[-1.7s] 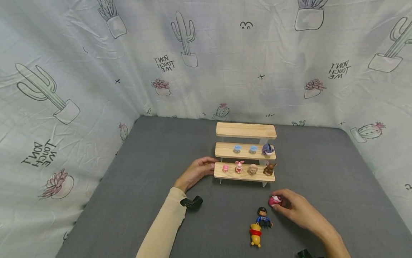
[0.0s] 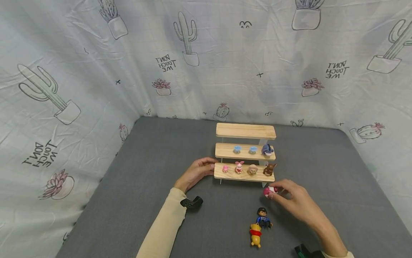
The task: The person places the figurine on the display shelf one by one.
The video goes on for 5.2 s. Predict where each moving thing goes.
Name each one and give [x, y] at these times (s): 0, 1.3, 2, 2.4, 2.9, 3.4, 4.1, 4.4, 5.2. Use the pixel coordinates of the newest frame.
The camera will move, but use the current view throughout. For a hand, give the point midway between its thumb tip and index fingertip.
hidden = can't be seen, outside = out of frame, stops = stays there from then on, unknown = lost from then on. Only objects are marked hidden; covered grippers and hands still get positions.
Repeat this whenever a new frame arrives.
pink cake-roll figurine with white top: [270, 192] [256, 168] [248, 149] [241, 140] [231, 135] [223, 135] [221, 144] [222, 145] [223, 147]
right hand: [269, 193] [258, 170] [249, 151] [241, 142] [231, 136] [222, 136] [219, 144] [220, 146] [221, 148]

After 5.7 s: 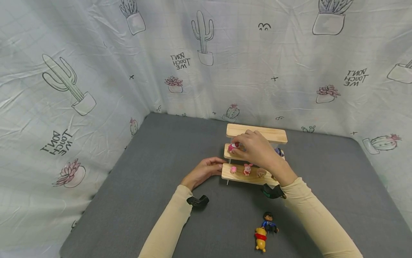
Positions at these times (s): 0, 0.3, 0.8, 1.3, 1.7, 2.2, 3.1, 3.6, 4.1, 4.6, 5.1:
right hand: [230, 150] [231, 149] [231, 147] [232, 146] [235, 146] [245, 157] [260, 177] [266, 190] [268, 200] [268, 207] [267, 210]

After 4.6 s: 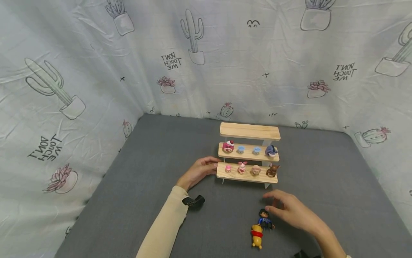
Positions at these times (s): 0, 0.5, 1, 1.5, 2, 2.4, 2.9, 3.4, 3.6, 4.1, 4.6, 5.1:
toy man with blue jacket and black cap: [265, 219] [265, 219] [265, 219] [265, 219] [266, 218] [264, 215] [264, 209] [263, 199] [261, 196] [261, 187] [263, 174] [270, 160]
right hand: [262, 204] [262, 208] [261, 211] [261, 214] [261, 214] [261, 210] [262, 203] [260, 194] [259, 191] [259, 182] [262, 168] [272, 155]

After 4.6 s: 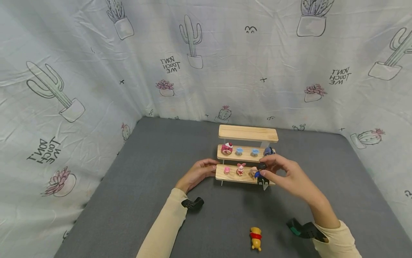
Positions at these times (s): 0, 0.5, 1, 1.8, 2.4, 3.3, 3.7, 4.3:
toy man with blue jacket and black cap: [262, 176] [268, 161] [274, 148] [276, 130] [278, 125] [272, 124] [270, 126] [267, 127]
right hand: [261, 169] [270, 156] [275, 142] [278, 124] [279, 119] [274, 118] [271, 120] [269, 122]

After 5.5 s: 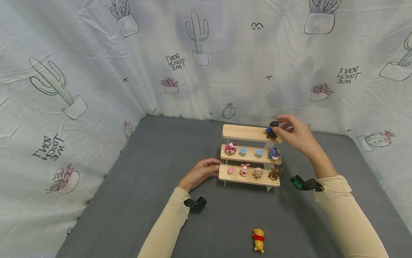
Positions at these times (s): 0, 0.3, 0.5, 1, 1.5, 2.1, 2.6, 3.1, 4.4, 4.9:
yellow Winnie the Pooh figurine: [259, 239] [259, 239] [259, 239] [259, 239] [259, 239] [259, 239] [259, 239] [259, 239] [258, 237] [258, 231]
right hand: [274, 123] [280, 123] [284, 123] [286, 138] [276, 165] [264, 192] [258, 217] [253, 233] [251, 243] [253, 237]

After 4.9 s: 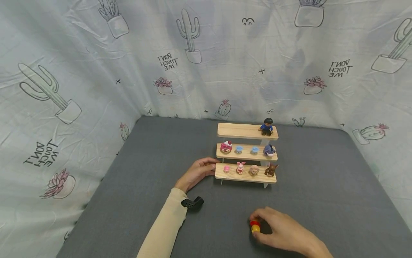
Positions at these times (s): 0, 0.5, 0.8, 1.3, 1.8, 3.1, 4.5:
yellow Winnie the Pooh figurine: [256, 226] [256, 222] [256, 220] [256, 219] [253, 219] [250, 209] [249, 175]
right hand: [250, 232] [250, 225] [251, 224] [249, 222] [249, 222] [247, 212] [249, 176]

